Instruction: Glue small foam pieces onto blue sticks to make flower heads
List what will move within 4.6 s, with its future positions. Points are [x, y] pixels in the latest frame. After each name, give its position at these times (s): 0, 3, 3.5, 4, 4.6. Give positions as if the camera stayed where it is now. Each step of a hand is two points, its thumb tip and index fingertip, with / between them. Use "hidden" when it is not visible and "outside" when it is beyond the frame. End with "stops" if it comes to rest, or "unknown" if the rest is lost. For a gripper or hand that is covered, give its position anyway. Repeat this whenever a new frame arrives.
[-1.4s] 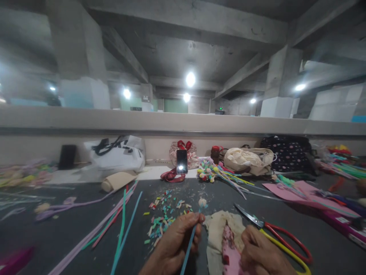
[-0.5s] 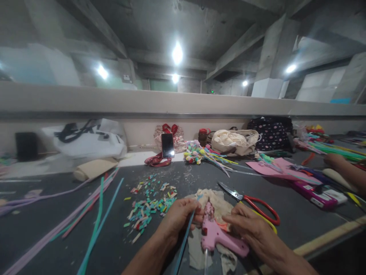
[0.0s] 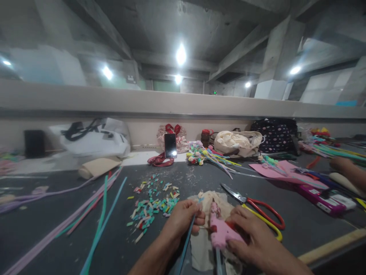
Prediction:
blue stick with flower head: [190, 228] [195, 218] [162, 216] [120, 233] [114, 234]
pink hot glue gun: [223, 232] hidden hidden hidden [182, 234]
left hand: [203, 206]/[201, 213] [201, 201]/[200, 213] [171, 189]/[173, 194] [142, 191]/[144, 196] [135, 191]/[136, 200]

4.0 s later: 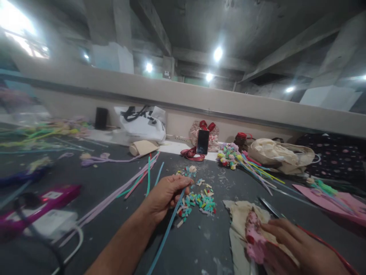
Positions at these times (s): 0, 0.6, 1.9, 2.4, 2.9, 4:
blue stick with flower head: [174, 214] [168, 213] [176, 210] [185, 207] [183, 204] [183, 204]
small foam piece: hidden hidden [198, 183] [194, 179] [191, 180] [201, 174]
left hand: [193, 180]/[192, 186] [187, 178]/[185, 187] [190, 180]/[190, 188] [191, 179]/[191, 188] [190, 179]/[187, 190] [190, 182]/[188, 191]

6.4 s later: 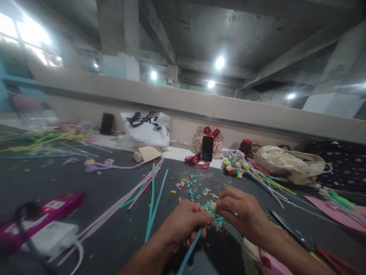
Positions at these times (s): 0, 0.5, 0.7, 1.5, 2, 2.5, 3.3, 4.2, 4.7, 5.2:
blue stick with flower head: [197, 236] [197, 237] [197, 237] [194, 222] [193, 226] [192, 230] [189, 218] [188, 223] [189, 226] [190, 225]
left hand: [212, 222]/[211, 228] [212, 223]/[210, 231] [212, 223]/[210, 229] [204, 203]/[206, 208] [206, 216]/[207, 220] [207, 212]/[209, 220] [198, 199]/[201, 206] [203, 206]/[201, 216] [204, 212]/[203, 222] [205, 203]/[206, 215]
right hand: [219, 209]/[218, 214] [219, 209]/[217, 214] [218, 209]/[216, 213] [244, 214]/[238, 224] [218, 214]/[204, 203] [216, 211]/[206, 202] [240, 215]/[240, 223] [219, 217]/[211, 188] [216, 214]/[208, 200] [223, 193]/[217, 180]

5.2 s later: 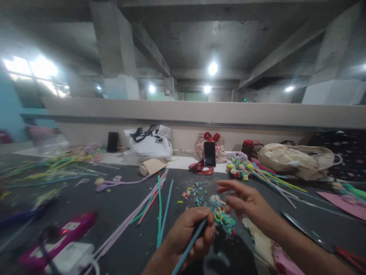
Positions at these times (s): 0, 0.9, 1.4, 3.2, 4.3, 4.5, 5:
blue stick with flower head: [197, 235] [197, 232] [183, 231] [181, 233] [199, 228] stops
left hand: [209, 211]/[211, 223] [206, 203]/[207, 211] [190, 192]/[192, 197] [188, 192]/[194, 198] [204, 202]/[206, 205] stops
right hand: [225, 198]/[219, 186] [215, 224]/[205, 215] [248, 184]/[259, 197] [198, 216]/[197, 220] [211, 202]/[211, 203] [208, 201]/[208, 202] [205, 202]/[207, 209]

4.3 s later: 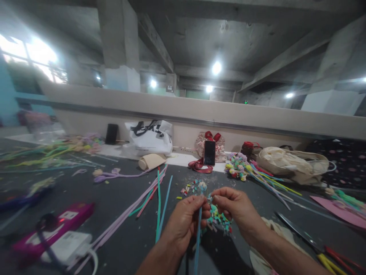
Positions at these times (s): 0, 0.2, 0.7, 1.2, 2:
blue stick with flower head: [200, 223] [200, 222] [200, 224] [200, 225] [245, 257]
left hand: [205, 199]/[207, 202] [206, 198]/[207, 202] [208, 199]/[206, 204] [208, 202]/[208, 209] [262, 225]/[260, 230]
right hand: [213, 199]/[213, 200] [210, 197]/[210, 199] [207, 198]/[208, 205] [209, 200]/[208, 205] outside/[293, 271]

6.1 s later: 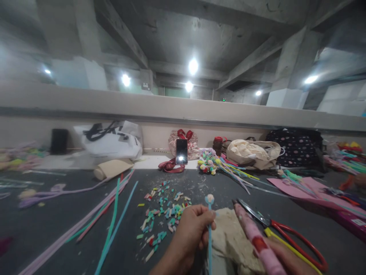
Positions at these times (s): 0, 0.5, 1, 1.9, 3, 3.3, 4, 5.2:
blue stick with flower head: [210, 233] [210, 230] [217, 238] [229, 239] [229, 240] [228, 233] [222, 243] [206, 244]
left hand: [215, 212]/[213, 223] [217, 214]/[214, 228] [227, 221]/[224, 238] [226, 243]/[227, 258] [228, 247]/[226, 259] [228, 237]/[228, 253] [232, 236]/[234, 251] [215, 218]/[216, 227]

